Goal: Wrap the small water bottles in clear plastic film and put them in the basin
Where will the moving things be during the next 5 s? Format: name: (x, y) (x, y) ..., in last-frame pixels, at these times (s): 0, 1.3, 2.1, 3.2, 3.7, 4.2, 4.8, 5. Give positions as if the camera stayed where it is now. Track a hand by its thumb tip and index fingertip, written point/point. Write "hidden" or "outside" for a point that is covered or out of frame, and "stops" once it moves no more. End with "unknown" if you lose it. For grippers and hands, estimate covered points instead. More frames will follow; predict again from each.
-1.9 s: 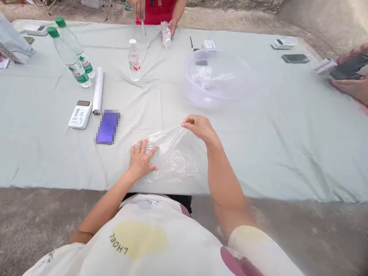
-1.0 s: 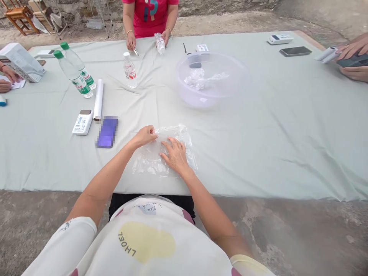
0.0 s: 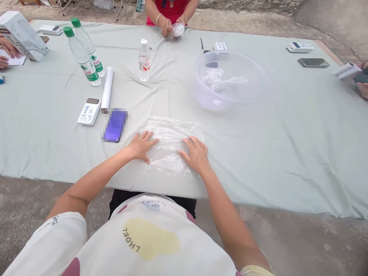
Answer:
small water bottle with red label: (144, 61) (144, 61) (145, 59) (158, 144) (154, 144) (160, 142) (150, 149) (151, 147)
clear plastic film sheet: (171, 146) (173, 148) (176, 151) (176, 151) (176, 151) (175, 154) (173, 152) (170, 153)
left hand: (148, 164)/(159, 141) (153, 169)/(158, 141) (149, 73)/(138, 63) (159, 145)/(156, 146) (141, 156)/(138, 153) (141, 166)/(142, 157) (137, 167)/(134, 165) (135, 168)/(134, 169)
right hand: (180, 151)/(182, 141) (140, 117)/(139, 108) (184, 154)/(182, 143) (159, 151)/(162, 138) (150, 155)/(154, 142) (164, 145)/(163, 132) (145, 150)/(151, 138) (151, 128)/(150, 121)

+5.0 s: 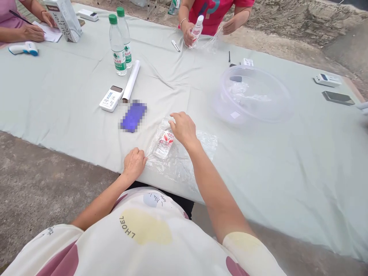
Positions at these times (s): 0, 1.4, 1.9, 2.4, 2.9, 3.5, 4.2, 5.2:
small water bottle with red label: (166, 142) (184, 145) (193, 150) (206, 152) (224, 154) (221, 172) (196, 162) (198, 82)
clear plastic film sheet: (181, 152) (191, 158) (198, 150) (205, 156) (218, 153) (217, 171) (193, 163) (198, 84)
left hand: (144, 158)/(143, 160) (180, 172)/(181, 173) (192, 189)/(194, 190) (194, 165)/(197, 158) (218, 195)/(223, 182) (196, 183)/(210, 172) (185, 149)/(183, 154) (174, 137)/(178, 133)
right hand: (169, 123)/(169, 117) (199, 129)/(193, 127) (188, 147)/(193, 140) (211, 160)/(211, 154) (219, 141)/(226, 135) (229, 153)/(223, 147) (196, 169)/(192, 166) (207, 63)/(207, 63)

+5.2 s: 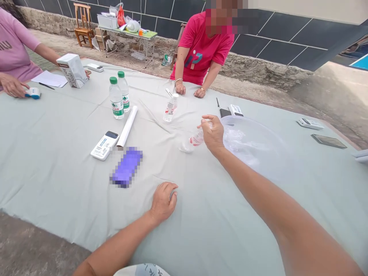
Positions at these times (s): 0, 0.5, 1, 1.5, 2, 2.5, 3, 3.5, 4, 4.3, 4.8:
small water bottle with red label: (195, 140) (189, 124) (192, 126) (218, 109) stops
clear plastic film sheet: (195, 140) (189, 124) (192, 126) (219, 111) stops
clear plastic film sheet: hidden hidden hidden hidden (253, 153) (267, 235) (211, 242) (213, 252) (200, 236) (197, 222) (193, 215)
left hand: (173, 193)/(178, 189) (174, 193)/(179, 191) (174, 191)/(178, 192) (173, 191)/(177, 190) (173, 190)/(177, 190) (185, 194)/(186, 193) (181, 196)/(177, 193) (164, 195)/(163, 196) (151, 196)/(154, 186) (169, 217)/(174, 191) (172, 223)/(166, 184)
right hand: (202, 120)/(202, 119) (190, 111)/(191, 114) (186, 115)/(193, 104) (244, 129)/(246, 128) (248, 146)/(248, 149) (240, 217)/(229, 207) (210, 234)/(200, 230) (206, 222)/(204, 218) (211, 214)/(213, 211) (203, 209)/(204, 205) (247, 227)/(246, 219)

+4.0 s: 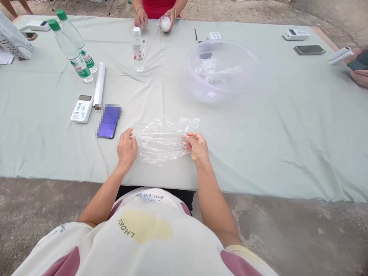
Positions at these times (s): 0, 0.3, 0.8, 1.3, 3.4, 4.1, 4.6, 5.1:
small water bottle with red label: (139, 50) (139, 50) (139, 50) (139, 50) (156, 141) (150, 137) (159, 137) (148, 140)
left hand: (134, 138)/(135, 130) (155, 150)/(155, 132) (159, 154)/(149, 129) (156, 152)/(150, 130) (161, 126)/(166, 135) (155, 128)/(150, 133) (145, 142)/(149, 137) (133, 157)/(140, 141)
right hand: (184, 136)/(188, 135) (178, 135)/(180, 133) (209, 133)/(209, 129) (148, 145)/(148, 128) (147, 155)/(149, 135) (158, 137)/(161, 126) (162, 131)/(159, 130) (147, 141)/(155, 127)

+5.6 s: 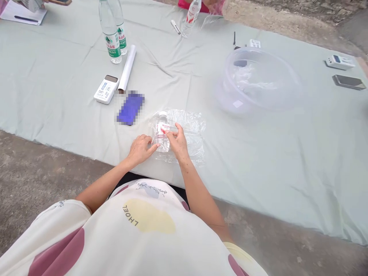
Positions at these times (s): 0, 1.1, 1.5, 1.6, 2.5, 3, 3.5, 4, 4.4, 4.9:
small water bottle with red label: (163, 132) (161, 132) (162, 133) (162, 134) (163, 135) (169, 135) (187, 136) (201, 147) (211, 150) (217, 147)
clear plastic film sheet: (180, 136) (180, 140) (181, 138) (181, 139) (181, 138) (186, 139) (194, 139) (201, 146) (210, 149) (218, 146)
left hand: (157, 144)/(152, 146) (159, 151)/(154, 145) (160, 150)/(155, 145) (160, 150)/(155, 146) (159, 150)/(155, 144) (168, 152)/(167, 150) (187, 164)/(190, 162) (203, 200)/(207, 197) (195, 160)/(191, 151) (201, 164)/(203, 148)
right hand: (166, 130)/(175, 123) (181, 104)/(174, 103) (161, 113)/(157, 113) (164, 111)/(159, 114) (166, 114)/(161, 116) (172, 126)/(172, 120) (207, 135)/(201, 129) (193, 141)/(195, 132) (213, 152)/(210, 146) (208, 155)/(208, 147)

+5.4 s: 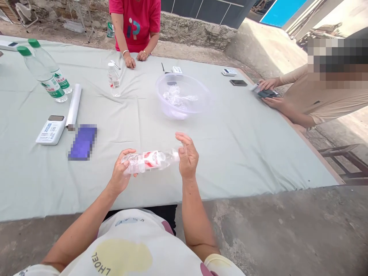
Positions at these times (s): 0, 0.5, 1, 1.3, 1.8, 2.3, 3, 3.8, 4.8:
small water bottle with red label: (114, 79) (114, 79) (114, 79) (114, 79) (114, 79) (116, 89) (116, 132) stops
small water bottle with red label: (151, 161) (144, 151) (134, 94) (132, 91) (130, 96) stops
clear plastic film sheet: (151, 161) (144, 151) (130, 93) (130, 90) (128, 94) stops
clear plastic film sheet: hidden hidden hidden hidden hidden hidden hidden (174, 103) (146, 149)
left hand: (130, 160)/(134, 153) (132, 150)/(144, 151) (151, 149)/(156, 151) (151, 150)/(156, 151) (153, 151)/(157, 152) (151, 151)/(157, 152) (152, 151)/(157, 152) (153, 150)/(157, 152) (145, 146)/(147, 143)
right hand: (182, 148)/(174, 140) (145, 143)/(152, 137) (147, 88)/(150, 86) (140, 84)/(143, 82) (117, 72)/(119, 62) (113, 89)/(112, 85) (110, 131)/(111, 128) (176, 114)/(177, 112) (157, 147)/(155, 145)

